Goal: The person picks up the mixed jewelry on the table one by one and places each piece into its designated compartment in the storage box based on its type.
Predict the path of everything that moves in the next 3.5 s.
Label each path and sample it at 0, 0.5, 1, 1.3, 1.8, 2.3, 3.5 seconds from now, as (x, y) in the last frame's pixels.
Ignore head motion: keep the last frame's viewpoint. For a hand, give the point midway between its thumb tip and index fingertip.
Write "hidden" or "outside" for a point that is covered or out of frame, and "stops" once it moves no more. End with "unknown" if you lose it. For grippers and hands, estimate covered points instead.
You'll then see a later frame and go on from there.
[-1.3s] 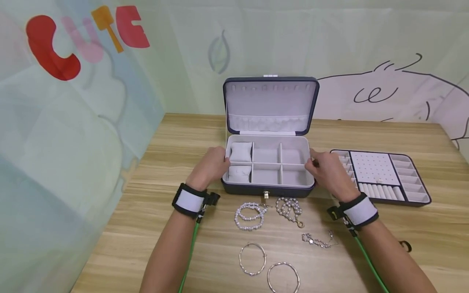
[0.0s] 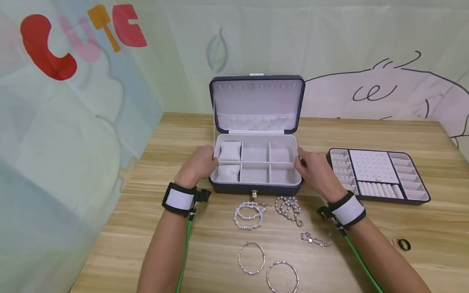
open navy jewelry box: (256, 138) (253, 138) (250, 137) (247, 137) (242, 137) (237, 137) (224, 138)
left hand: (206, 162) (203, 162) (199, 161) (196, 161) (193, 160) (188, 160) (178, 160)
right hand: (286, 154) (283, 153) (279, 153) (277, 154) (273, 156) (268, 159) (257, 164)

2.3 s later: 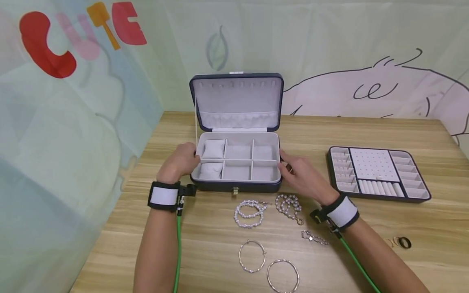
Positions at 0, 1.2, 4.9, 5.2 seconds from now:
open navy jewelry box: (237, 135) (224, 136) stops
jewelry organizer tray: (377, 173) (377, 173) (365, 174) (361, 173)
left hand: (188, 159) (178, 159) (319, 185) (315, 184)
right hand: (269, 157) (258, 162) unknown

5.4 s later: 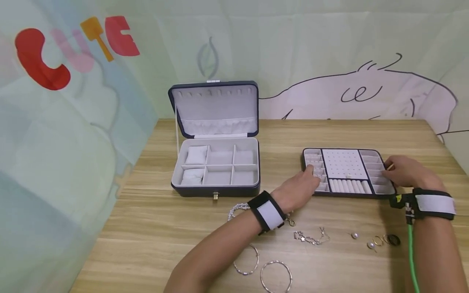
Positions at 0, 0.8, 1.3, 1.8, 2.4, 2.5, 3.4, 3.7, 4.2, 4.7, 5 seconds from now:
jewelry organizer tray: (347, 173) (334, 171) (327, 170) (321, 170) stops
left hand: (303, 185) (291, 184) (283, 184) (278, 183) (276, 184) (276, 186) (280, 187) stops
right hand: (374, 170) (361, 169) (351, 167) (345, 166) (345, 165) (344, 166) (346, 169) (346, 170) (349, 173) (344, 193) (341, 205)

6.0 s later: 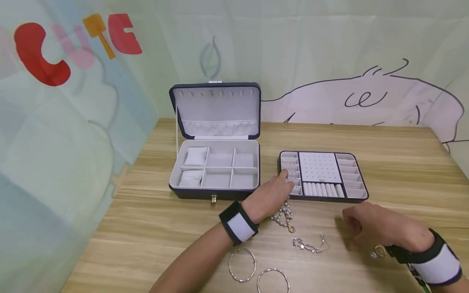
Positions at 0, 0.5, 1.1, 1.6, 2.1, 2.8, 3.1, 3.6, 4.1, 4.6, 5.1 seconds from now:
pearl stud earring: hidden hidden hidden hidden (344, 202) (344, 180) (342, 176) (340, 174) (338, 175) stops
right hand: (340, 239) (340, 240) (343, 235) (333, 220) (329, 204) (331, 182) (330, 179) (330, 176) (328, 177) (326, 178) (324, 178)

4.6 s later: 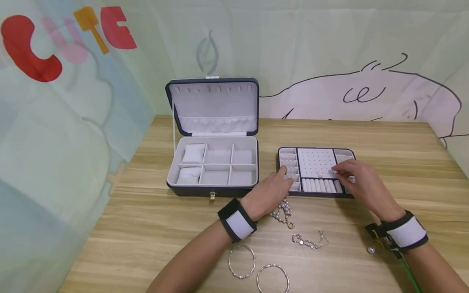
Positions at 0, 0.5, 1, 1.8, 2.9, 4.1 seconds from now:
right hand: (325, 174) (323, 175) (322, 175) (332, 185) (348, 228) (358, 246)

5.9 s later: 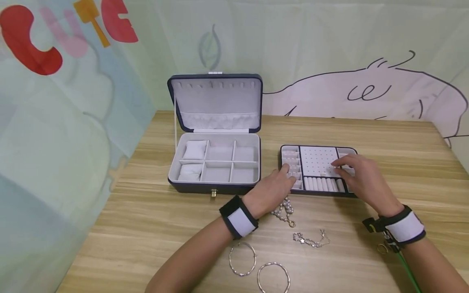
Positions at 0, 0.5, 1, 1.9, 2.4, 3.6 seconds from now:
right hand: (324, 168) (323, 169) (321, 171) (331, 174) (352, 195) (375, 238)

